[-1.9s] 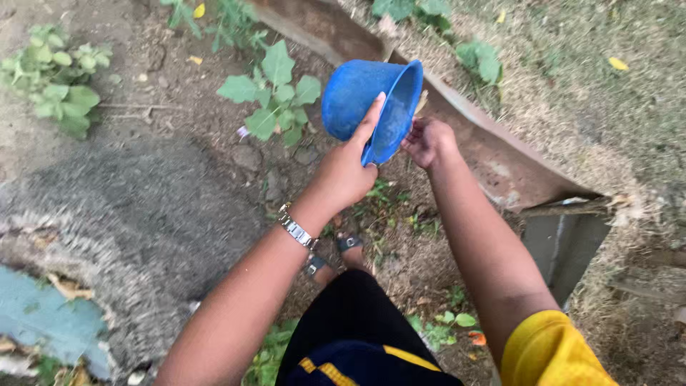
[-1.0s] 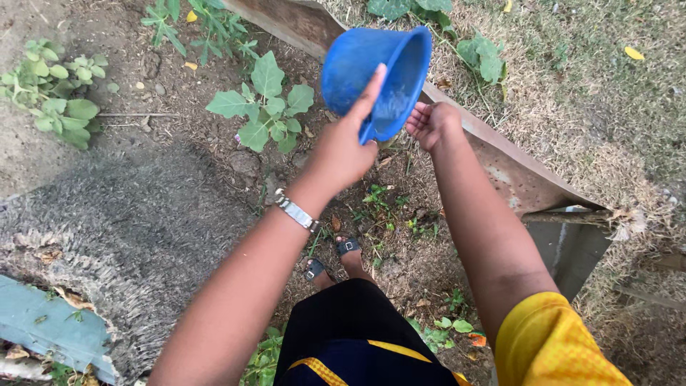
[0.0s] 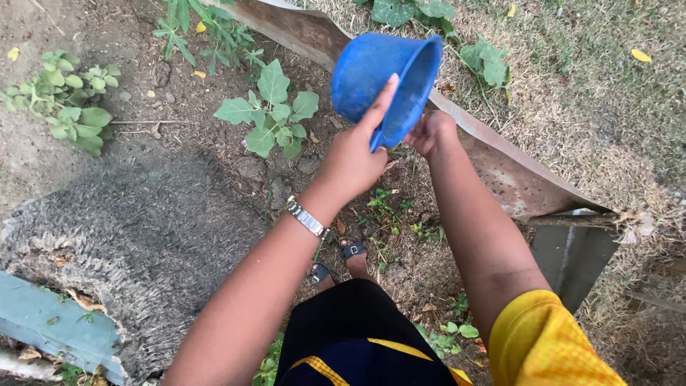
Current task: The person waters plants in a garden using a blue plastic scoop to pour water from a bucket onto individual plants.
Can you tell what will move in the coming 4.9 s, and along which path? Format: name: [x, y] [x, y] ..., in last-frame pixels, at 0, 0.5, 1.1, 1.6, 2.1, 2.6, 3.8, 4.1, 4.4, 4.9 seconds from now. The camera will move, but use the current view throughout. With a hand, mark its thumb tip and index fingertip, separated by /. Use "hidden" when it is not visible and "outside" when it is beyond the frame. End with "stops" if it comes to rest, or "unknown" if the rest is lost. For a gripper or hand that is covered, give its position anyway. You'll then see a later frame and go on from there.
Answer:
blue plastic scoop with handle: [386, 86] [363, 89] [371, 87] [362, 88] [358, 87] [342, 89] [388, 70] [366, 80] [315, 109] [284, 241]
left hand: [380, 150]/[389, 77] [360, 151]/[357, 73] [368, 157]/[378, 82] [363, 153]/[365, 74] [362, 157]/[366, 81] [349, 154]/[346, 77] [366, 156]/[415, 104] [353, 171]/[387, 114] [317, 191]/[317, 125] [275, 272]/[267, 229]
right hand: [428, 111]/[410, 108] [424, 112]/[414, 114] [415, 110]/[404, 114] [412, 111]/[399, 113] [404, 104]/[389, 110] [407, 108]/[396, 119] [410, 90]/[391, 91] [415, 99]/[404, 106] [423, 85]/[410, 93] [425, 337]/[429, 333]

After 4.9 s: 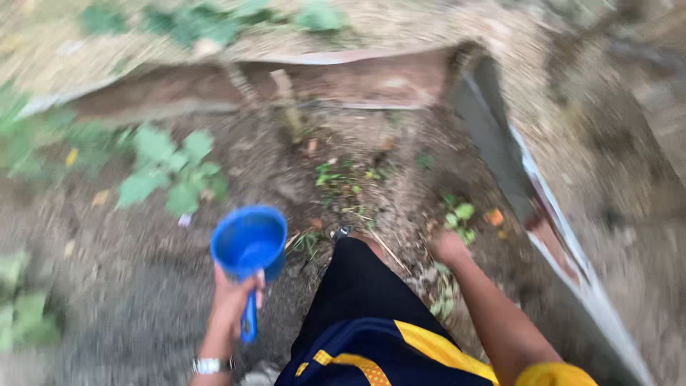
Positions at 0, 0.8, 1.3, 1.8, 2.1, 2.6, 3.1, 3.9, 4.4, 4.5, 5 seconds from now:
blue plastic scoop with handle: [250, 247] [566, 214] outside outside outside outside outside outside outside outside outside
left hand: [260, 275]/[229, 249] [537, 249]/[520, 197] [647, 293]/[636, 244] outside outside outside outside outside outside outside outside
right hand: [432, 240]/[434, 236] [574, 329]/[574, 325] [638, 336]/[614, 329] outside outside outside outside outside outside outside outside

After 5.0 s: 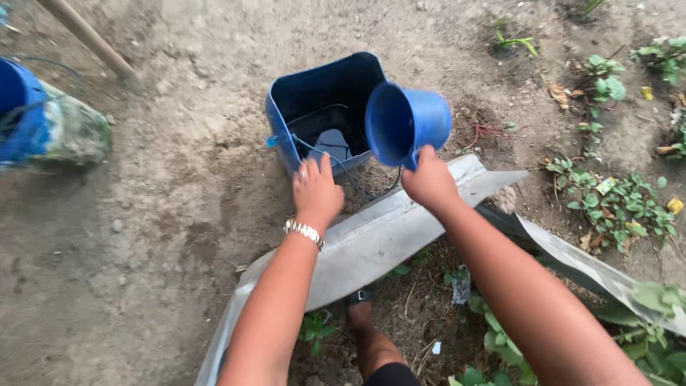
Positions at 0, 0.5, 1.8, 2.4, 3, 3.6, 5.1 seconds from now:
blue plastic scoop with handle: [407, 125] [349, 128] [314, 157] [342, 132] [222, 246] outside hidden
square blue water bucket with rope handle: [327, 116] [327, 135] [341, 164] [326, 132] [326, 132] [326, 132] hidden
left hand: [334, 187]/[323, 156] [305, 206]/[304, 208] [306, 238]/[306, 235] [319, 222]/[306, 210] [180, 372]/[186, 344] outside outside
right hand: [409, 169]/[421, 154] [364, 161]/[363, 149] [325, 166]/[329, 172] [365, 164]/[380, 166] [304, 298]/[316, 283] outside outside

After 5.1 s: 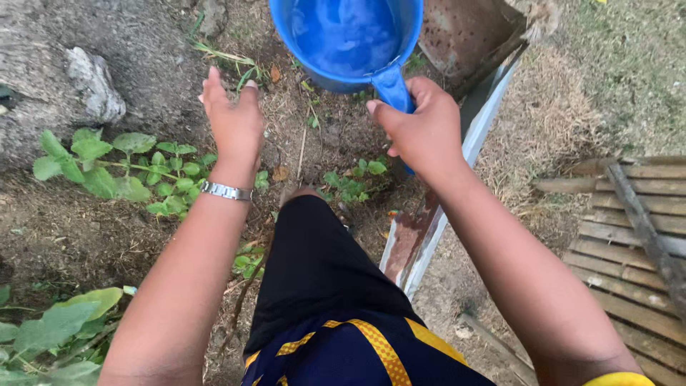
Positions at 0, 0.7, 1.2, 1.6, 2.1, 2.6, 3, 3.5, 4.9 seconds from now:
blue plastic scoop with handle: [346, 34] outside outside outside outside outside outside outside outside
left hand: [251, 88]/[212, 71] outside outside outside outside outside outside outside outside
right hand: [371, 104]/[387, 109] outside outside outside outside outside outside outside outside

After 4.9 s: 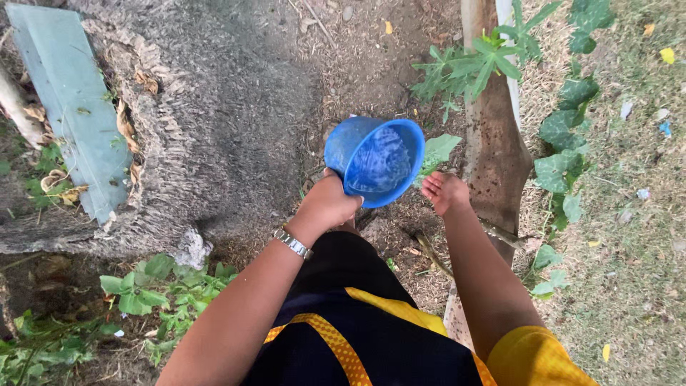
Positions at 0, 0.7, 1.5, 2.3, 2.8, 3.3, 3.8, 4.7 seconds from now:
blue plastic scoop with handle: [375, 162] [394, 168] [392, 164] [395, 170] [388, 169] [391, 163] [397, 160] [395, 168]
left hand: [359, 198]/[336, 183] [375, 202]/[360, 193] [369, 201]/[362, 206] [378, 211]/[367, 206] [369, 209]/[362, 214] [377, 204]/[336, 168] [384, 201]/[368, 191] [384, 209]/[343, 164]
right hand: [441, 175]/[432, 174] [427, 176]/[414, 177] [442, 183]/[431, 180] [424, 177]/[419, 177] [444, 180]/[434, 182] [419, 171]/[413, 171] [428, 173]/[421, 173] [427, 176]/[420, 174]

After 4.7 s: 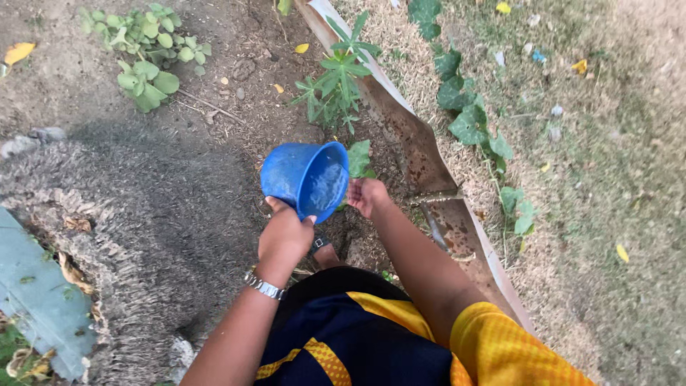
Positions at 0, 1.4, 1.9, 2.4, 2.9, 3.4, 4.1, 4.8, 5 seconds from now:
blue plastic scoop with handle: [305, 181] [269, 201] [279, 194] [305, 178] [316, 182] [282, 174] [262, 126] [263, 94] [244, 58]
left hand: [313, 218]/[262, 200] [282, 236]/[286, 242] [284, 230]/[286, 236] [306, 216]/[260, 193] [310, 220]/[301, 218] [282, 216]/[283, 221] [261, 180]/[260, 189] [249, 147]/[253, 156] [227, 107]/[229, 119]
right hand: [356, 180]/[349, 181] [399, 188]/[394, 191] [390, 190]/[384, 196] [368, 181]/[366, 184] [361, 181]/[352, 179] [360, 184]/[356, 188] [359, 84]/[380, 33] [346, 73]/[327, 34] outside

